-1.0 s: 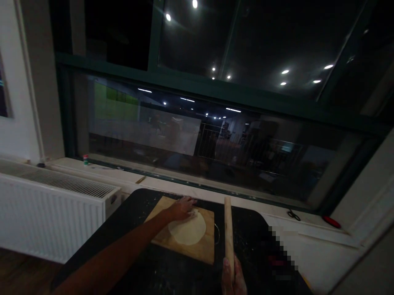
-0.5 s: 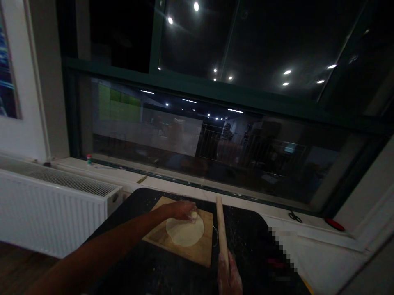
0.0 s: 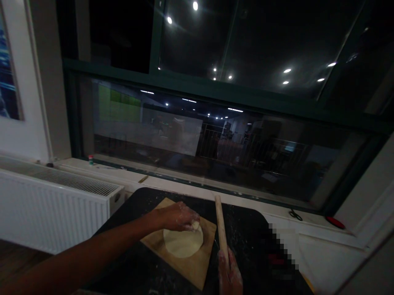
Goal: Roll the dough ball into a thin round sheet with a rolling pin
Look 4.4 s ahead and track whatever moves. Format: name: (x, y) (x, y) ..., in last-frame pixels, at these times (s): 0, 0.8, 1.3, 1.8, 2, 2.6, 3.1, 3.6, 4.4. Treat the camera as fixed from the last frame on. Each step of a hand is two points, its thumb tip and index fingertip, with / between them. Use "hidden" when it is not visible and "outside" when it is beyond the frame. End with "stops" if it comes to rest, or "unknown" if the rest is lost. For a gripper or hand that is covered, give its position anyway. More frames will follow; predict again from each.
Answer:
wooden rolling pin: (221, 234) (218, 233) (218, 230) (224, 228) (219, 222) (192, 238) (189, 255) (192, 242) (183, 266)
round dough sheet: (183, 239) (176, 228) (170, 241) (180, 241) (181, 238) (180, 243) (182, 237) stops
left hand: (191, 229)/(197, 226) (188, 215)/(193, 208) (184, 240)/(190, 236) (192, 222)/(200, 213) (187, 251)/(198, 230) (185, 220)/(191, 210) (176, 247)/(184, 228) (182, 229)/(189, 217) (164, 268)/(176, 247)

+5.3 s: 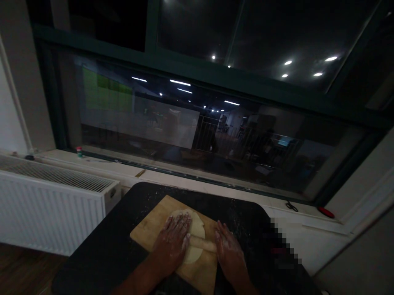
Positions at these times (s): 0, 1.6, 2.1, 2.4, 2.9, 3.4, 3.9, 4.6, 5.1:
wooden rolling pin: (200, 243) (199, 238) (198, 221) (198, 224) (196, 243) (196, 219) (200, 227) (198, 226) (197, 217)
left hand: (186, 236)/(194, 220) (182, 233)/(192, 221) (186, 215)/(193, 206) (187, 213)/(191, 202) (180, 248)/(191, 231) (185, 212)/(190, 204) (189, 221)/(193, 209) (187, 226)/(190, 212) (185, 209)/(187, 199)
right hand: (219, 240)/(214, 230) (215, 237)/(210, 227) (208, 202)/(206, 200) (212, 211)/(207, 206) (212, 257)/(208, 241) (206, 204)/(203, 203) (215, 221)/(211, 213) (211, 216)/(207, 210) unknown

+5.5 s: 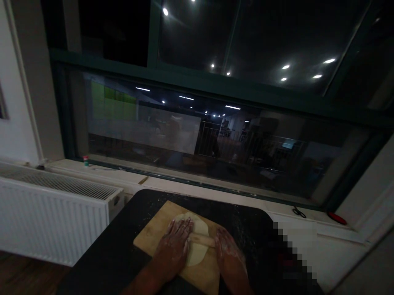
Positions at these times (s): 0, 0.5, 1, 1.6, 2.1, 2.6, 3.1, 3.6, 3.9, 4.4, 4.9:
wooden rolling pin: (201, 239) (203, 238) (203, 227) (195, 254) (205, 237) (206, 229) (205, 249) (196, 222) (201, 226) (203, 241) (196, 222)
left hand: (187, 242)/(195, 226) (192, 234)/(197, 220) (192, 213)/(196, 202) (180, 259)/(191, 240) (196, 227)/(201, 215) (195, 221)/(198, 206) (191, 254)/(200, 235) (188, 219)/(189, 210) (191, 223)/(193, 211) (190, 249)/(198, 232) (186, 216)/(188, 206)
right hand: (218, 244)/(216, 233) (217, 235)/(212, 225) unknown

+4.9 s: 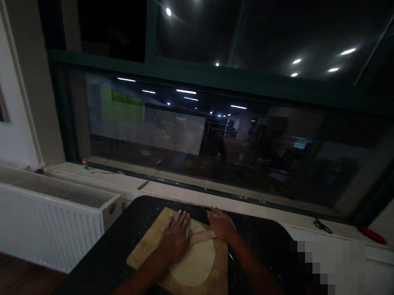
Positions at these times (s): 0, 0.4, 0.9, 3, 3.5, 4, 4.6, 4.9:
wooden rolling pin: (199, 237) (205, 257) (206, 253) (206, 252) (196, 236) (208, 246) (197, 230) (201, 234)
left hand: (188, 229)/(190, 217) (190, 257)/(199, 238) (195, 252)/(201, 234) (192, 259)/(199, 240) (187, 243)/(187, 228) (199, 265)/(205, 245) (185, 241)/(188, 228) (191, 248)/(196, 232)
right hand: (212, 220)/(209, 214) (224, 266)/(222, 248) (218, 239)/(215, 229) (223, 246)/(219, 234) unknown

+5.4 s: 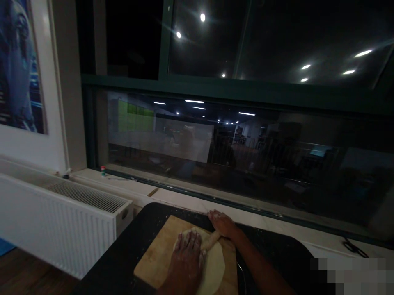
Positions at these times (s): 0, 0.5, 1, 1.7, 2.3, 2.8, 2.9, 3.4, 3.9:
wooden rolling pin: (209, 243) (210, 241) (217, 251) (213, 244) (217, 237) (215, 245) (214, 250) (214, 245) (216, 238)
left hand: (201, 252)/(203, 238) (201, 248)/(202, 234) (212, 272)/(214, 249) (206, 259)/(210, 240) (209, 225)/(215, 219) (209, 228)/(214, 220) (205, 236)/(212, 226) (207, 230)/(213, 223) (211, 220)/(215, 214)
right hand: (211, 219)/(207, 216) (211, 217)/(208, 214) (229, 238)/(222, 231) (223, 231)/(217, 226) (232, 228)/(229, 229) (229, 255)/(226, 243) (226, 265)/(223, 249) (227, 247)/(223, 240) (230, 237)/(226, 230)

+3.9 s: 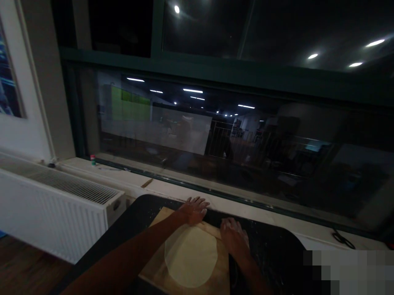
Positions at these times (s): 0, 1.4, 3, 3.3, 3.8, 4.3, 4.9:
wooden rolling pin: (211, 229) (207, 234) (198, 234) (185, 229) (199, 241) (195, 227) (199, 228)
left hand: (206, 212)/(210, 206) (198, 223)/(204, 211) (188, 254)/(194, 233) (172, 240)/(178, 225) (180, 263)/(193, 243) (186, 227)/(188, 216) (189, 229)/(194, 218)
right hand: (225, 229)/(221, 222) (222, 234)/(217, 226) (203, 210)/(200, 209) (181, 201)/(180, 199) (213, 232)/(209, 224) (202, 207)/(200, 204) (210, 217)/(206, 213)

